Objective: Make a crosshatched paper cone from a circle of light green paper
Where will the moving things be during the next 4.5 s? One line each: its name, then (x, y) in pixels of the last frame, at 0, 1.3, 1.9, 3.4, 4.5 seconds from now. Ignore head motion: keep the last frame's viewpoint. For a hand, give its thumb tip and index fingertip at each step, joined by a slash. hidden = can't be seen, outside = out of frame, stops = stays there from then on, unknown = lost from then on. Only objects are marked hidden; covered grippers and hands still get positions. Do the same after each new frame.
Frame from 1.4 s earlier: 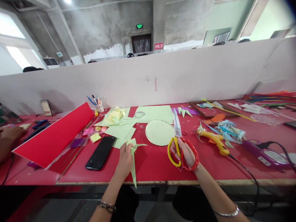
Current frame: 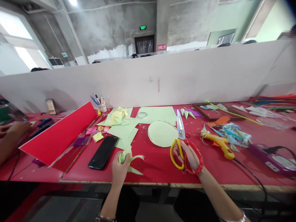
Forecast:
light green paper scrap: (127, 159) (139, 158) (144, 163) (129, 161) (123, 116)
left hand: (128, 154)/(127, 155) (130, 149)/(134, 151) (148, 167)/(145, 163) (131, 155)/(132, 148) (127, 110)/(127, 109)
right hand: (180, 141)/(177, 149) (177, 143)/(179, 152) (177, 142)/(178, 151) (176, 143)/(177, 153) (175, 145)/(177, 153)

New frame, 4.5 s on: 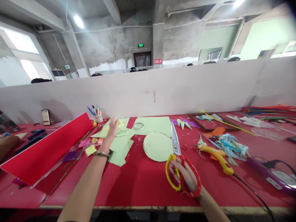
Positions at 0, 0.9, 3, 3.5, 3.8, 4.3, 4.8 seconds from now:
scissors with red and yellow handles: (178, 157) (178, 156) hidden (170, 164) (170, 165) (172, 164) (173, 165)
light green paper circle: (158, 146) (158, 144) (130, 141) (125, 143) (128, 144) (131, 145) (133, 146)
left hand: (122, 122)/(123, 120) (149, 144)/(148, 142) (117, 144)/(115, 140) (111, 148)/(111, 142) (113, 148)/(113, 142) (118, 150)/(115, 141) (119, 150)/(120, 143)

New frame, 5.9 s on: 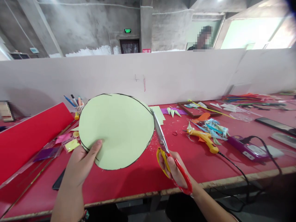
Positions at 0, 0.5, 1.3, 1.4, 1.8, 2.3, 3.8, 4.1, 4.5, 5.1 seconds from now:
scissors with red and yellow handles: (166, 150) (167, 148) (179, 145) (178, 145) (177, 143) (181, 143) (175, 144) (174, 143) (174, 148) (175, 145)
light green paper circle: (117, 131) (119, 131) (148, 135) (151, 140) (145, 130) (147, 137) (137, 137) (133, 134) (127, 133) (123, 128)
left hand: (102, 140)/(104, 135) (101, 137)/(101, 135) (136, 145)/(134, 153) (137, 148)/(136, 158) (143, 148)/(146, 149) (127, 143)/(127, 147) (120, 141)/(115, 153) (116, 139)/(112, 149) (109, 137)/(108, 141) (109, 136)/(108, 143)
right hand: (168, 155)/(162, 165) (168, 153)/(167, 165) (165, 150)/(165, 162) unknown

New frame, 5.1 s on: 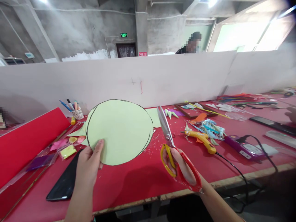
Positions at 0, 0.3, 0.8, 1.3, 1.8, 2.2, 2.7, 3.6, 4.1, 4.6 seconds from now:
scissors with red and yellow handles: (172, 147) (179, 140) (181, 139) (182, 138) (177, 141) (178, 140) (175, 140) (169, 139) (156, 114) (149, 118)
light green paper circle: (119, 131) (138, 132) (145, 131) (146, 132) (146, 135) (142, 141) (135, 138) (141, 148) stops
left hand: (105, 140)/(104, 148) (124, 143)/(123, 150) (135, 146)/(135, 146) (140, 150)/(140, 146) (144, 152)/(143, 148) (124, 144)/(126, 140) (120, 143)/(121, 140) (137, 160)/(135, 146) (129, 157)/(126, 143) (127, 152)/(119, 139)
right hand: (170, 147)/(167, 160) (169, 144)/(167, 151) (170, 143)/(171, 149) (171, 143)/(169, 147) (163, 146)/(165, 150) (166, 146)/(167, 149) (167, 145)/(166, 150) (162, 147)/(162, 154) (153, 117)/(155, 119) (148, 120)/(150, 119)

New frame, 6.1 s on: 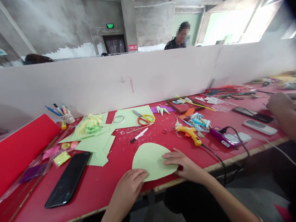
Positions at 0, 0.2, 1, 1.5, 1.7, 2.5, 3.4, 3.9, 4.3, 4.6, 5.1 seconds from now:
light green paper circle: (154, 161) (153, 162) (150, 160) (151, 166) (151, 169) (159, 176) (150, 163) stops
left hand: (141, 181)/(151, 175) (143, 175)/(146, 169) (141, 162)/(141, 154) (142, 163)/(140, 153) (145, 170)/(145, 154) (139, 188)/(147, 169) (133, 167)/(132, 172) (131, 167)/(132, 164) (148, 172)/(149, 161) (164, 186)/(157, 164) unknown
right hand: (173, 170)/(164, 166) (169, 162)/(167, 166) (159, 154)/(159, 151) (159, 153)/(156, 152) (162, 149)/(159, 151) (179, 172)/(168, 172) (160, 155)/(162, 155) (162, 154)/(164, 156) stops

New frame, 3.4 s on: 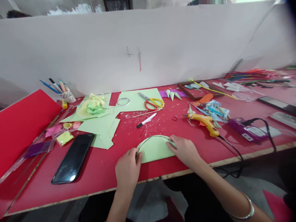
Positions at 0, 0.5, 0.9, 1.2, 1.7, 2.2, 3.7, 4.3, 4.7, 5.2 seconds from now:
left hand: (139, 153)/(137, 157) (136, 152)/(137, 149) (156, 159)/(157, 147) (173, 175)/(165, 151) unknown
right hand: (168, 142)/(171, 142) (170, 141)/(172, 143) (170, 141)/(172, 143) (170, 141)/(172, 143) (170, 140)/(172, 143) (172, 142)/(172, 144) (171, 141)/(170, 138) (169, 170)/(162, 161) (190, 162)/(183, 157) (173, 157)/(171, 142)

